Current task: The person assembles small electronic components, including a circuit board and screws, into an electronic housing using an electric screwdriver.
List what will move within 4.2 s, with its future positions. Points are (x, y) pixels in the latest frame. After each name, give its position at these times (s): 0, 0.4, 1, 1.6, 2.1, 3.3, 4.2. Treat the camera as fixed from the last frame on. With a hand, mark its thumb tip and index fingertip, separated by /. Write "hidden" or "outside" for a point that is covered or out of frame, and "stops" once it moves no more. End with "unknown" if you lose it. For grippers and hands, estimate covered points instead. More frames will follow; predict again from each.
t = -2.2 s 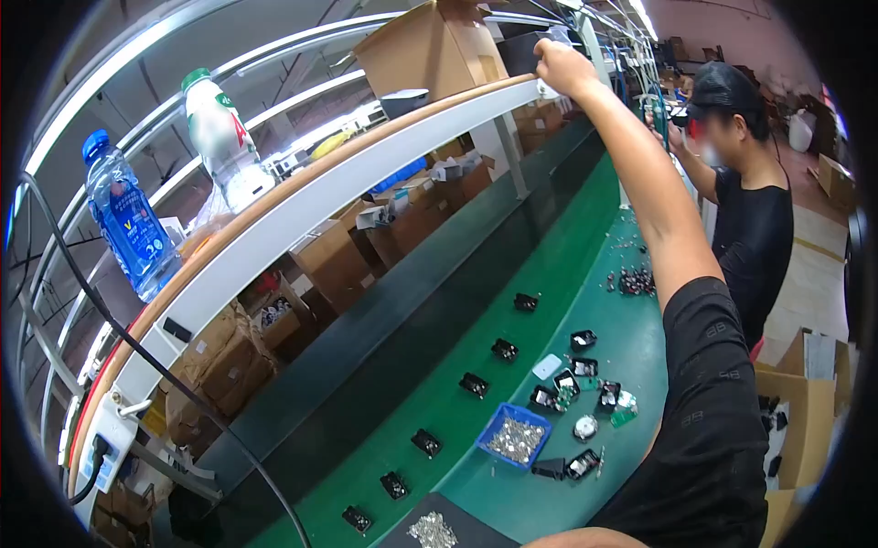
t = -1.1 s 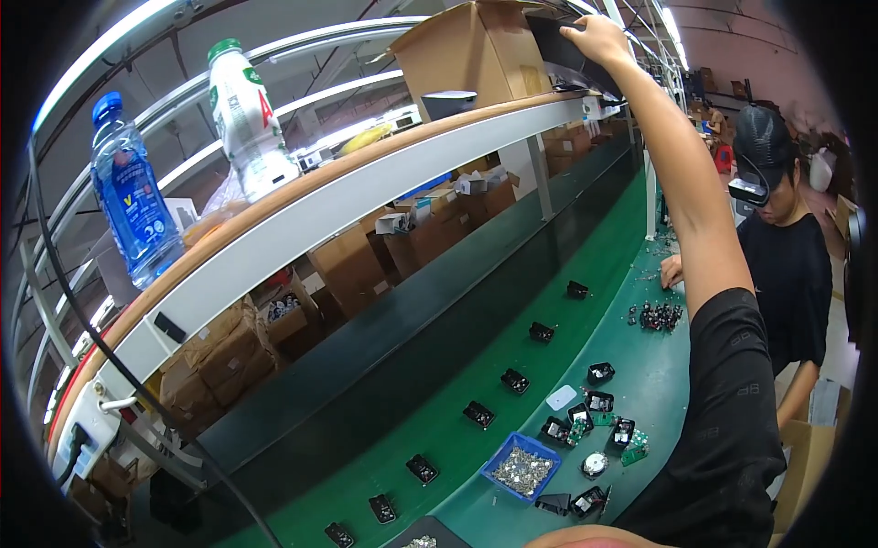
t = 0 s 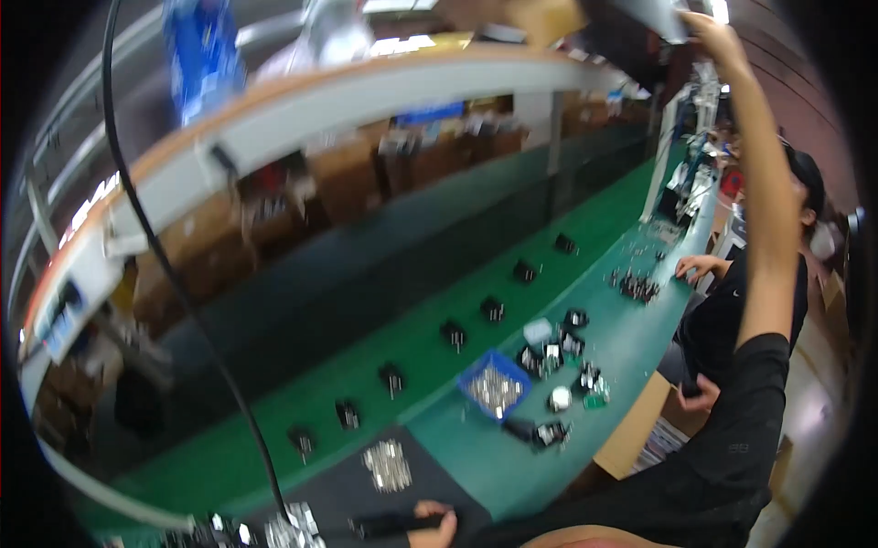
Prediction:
black rectangular tray: (634, 34) (620, 167) (497, 457) (468, 422) (463, 418) stops
black electric screwdriver: (398, 523) (409, 498) (381, 523) (336, 522) (466, 520) (446, 494) (450, 481)
left hand: (443, 504)/(438, 501) (448, 502)/(437, 494) (437, 539)/(432, 530) (387, 543)/(378, 527) (455, 547)/(449, 526) (381, 468)/(377, 465) (266, 441)/(263, 440)
right hand: (685, 20)/(689, 27) (749, 202)/(743, 199) (592, 504)/(600, 485) (474, 489)/(481, 487) (434, 544)/(421, 499) (431, 509)/(433, 475) (425, 495)/(434, 468)

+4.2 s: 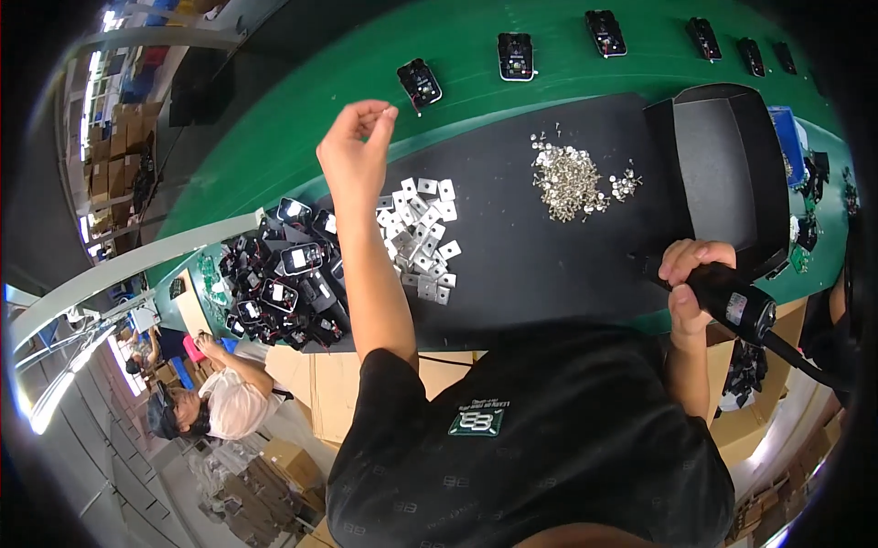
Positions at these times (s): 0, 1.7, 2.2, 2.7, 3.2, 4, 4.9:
black electric screwdriver: (719, 295) (717, 290) (716, 284) (721, 289) (670, 336) (658, 324) (668, 316)
black electronic housing with circuit board: (418, 84) (400, 91) (420, 129) (514, 231) (517, 237) stops
small metal plate with hole: hidden (399, 85) (427, 126) (468, 172) (516, 233) stops
small silver screw: hidden hidden hidden hidden (543, 293) (552, 307) (556, 307)
left hand: (391, 114)/(385, 112) (394, 89)/(384, 85) (421, 128)/(409, 116) (519, 246)/(508, 209) (530, 300)/(567, 253) (559, 313)/(567, 259) (559, 310)/(566, 298)
right hand: (673, 290)/(702, 252) (668, 282)/(701, 251) (683, 278)/(712, 245) (702, 291)/(727, 245) (703, 408)/(738, 341) (703, 383)/(727, 312) (723, 375)/(742, 301)

